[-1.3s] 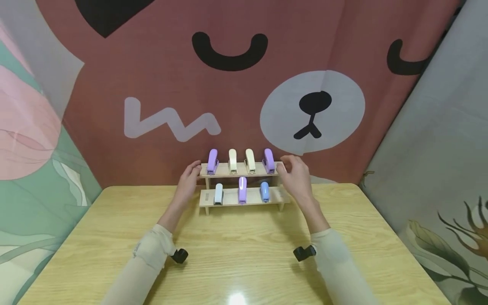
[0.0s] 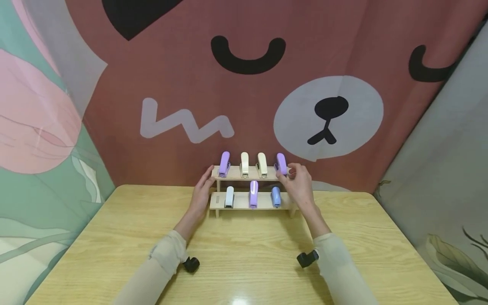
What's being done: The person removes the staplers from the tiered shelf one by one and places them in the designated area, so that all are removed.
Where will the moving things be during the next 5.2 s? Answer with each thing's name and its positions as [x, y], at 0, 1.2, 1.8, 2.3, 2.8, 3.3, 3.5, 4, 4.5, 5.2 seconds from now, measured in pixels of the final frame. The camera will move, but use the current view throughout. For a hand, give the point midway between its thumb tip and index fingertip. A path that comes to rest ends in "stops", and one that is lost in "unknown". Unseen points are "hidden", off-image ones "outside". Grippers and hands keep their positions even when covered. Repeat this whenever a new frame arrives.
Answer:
purple stapler: [281, 164] [282, 165] [281, 164] [283, 159] [289, 157] [300, 160] [305, 162] [311, 168] [326, 177] [348, 182]
right hand: [285, 170] [283, 173] [284, 172] [286, 168] [292, 166] [305, 169] [309, 171] [317, 176] [332, 187] [353, 190]

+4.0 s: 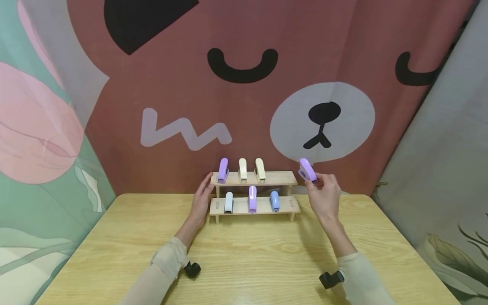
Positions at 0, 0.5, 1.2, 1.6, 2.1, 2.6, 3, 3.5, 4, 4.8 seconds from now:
purple stapler: [307, 170] [324, 180] [346, 184] [352, 188] [352, 191] [357, 197] [359, 199] stops
right hand: [314, 179] [329, 189] [350, 192] [355, 195] [355, 199] [357, 205] [361, 207] stops

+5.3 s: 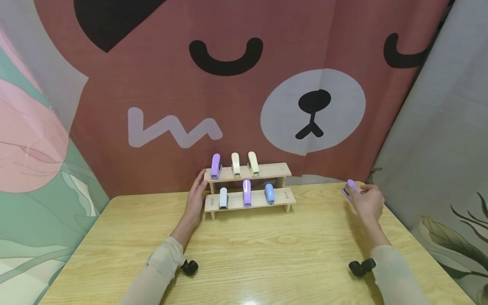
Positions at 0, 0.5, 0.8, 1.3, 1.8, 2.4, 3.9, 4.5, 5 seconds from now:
right hand: [359, 187] [351, 180] [346, 178] [334, 174] [315, 174] [299, 176] [256, 172] stops

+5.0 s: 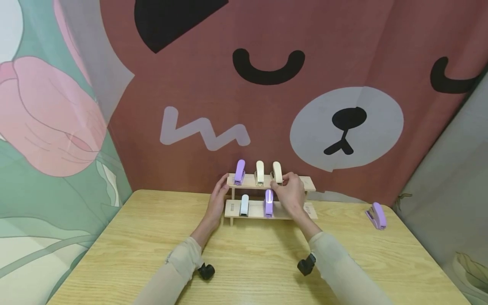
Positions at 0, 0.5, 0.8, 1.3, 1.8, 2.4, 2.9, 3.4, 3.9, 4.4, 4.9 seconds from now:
cream stapler: [277, 173] [278, 172] [278, 172] [283, 172] [293, 175] [304, 178] [312, 182] [322, 184] [327, 186] [336, 194] [348, 201]
right hand: [279, 182] [279, 181] [280, 181] [284, 182] [294, 184] [305, 188] [313, 192] [323, 194] [329, 196] [338, 203] [350, 210]

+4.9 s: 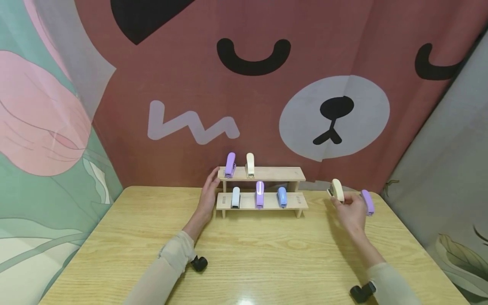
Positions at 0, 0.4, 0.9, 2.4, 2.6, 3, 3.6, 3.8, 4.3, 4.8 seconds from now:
cream stapler: [336, 191] [344, 196] [350, 201] stops
right hand: [338, 199] [347, 204] [353, 210] [351, 213] [351, 214] [355, 216] [350, 210] [343, 206] [327, 199] [307, 195]

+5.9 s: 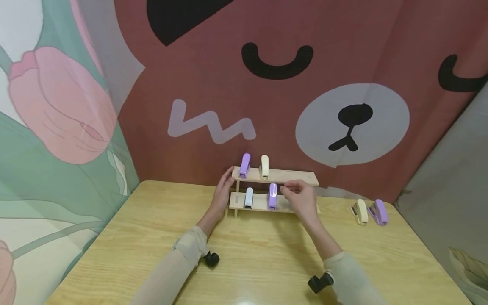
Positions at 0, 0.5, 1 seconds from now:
right hand: [285, 187] [276, 180] [269, 174]

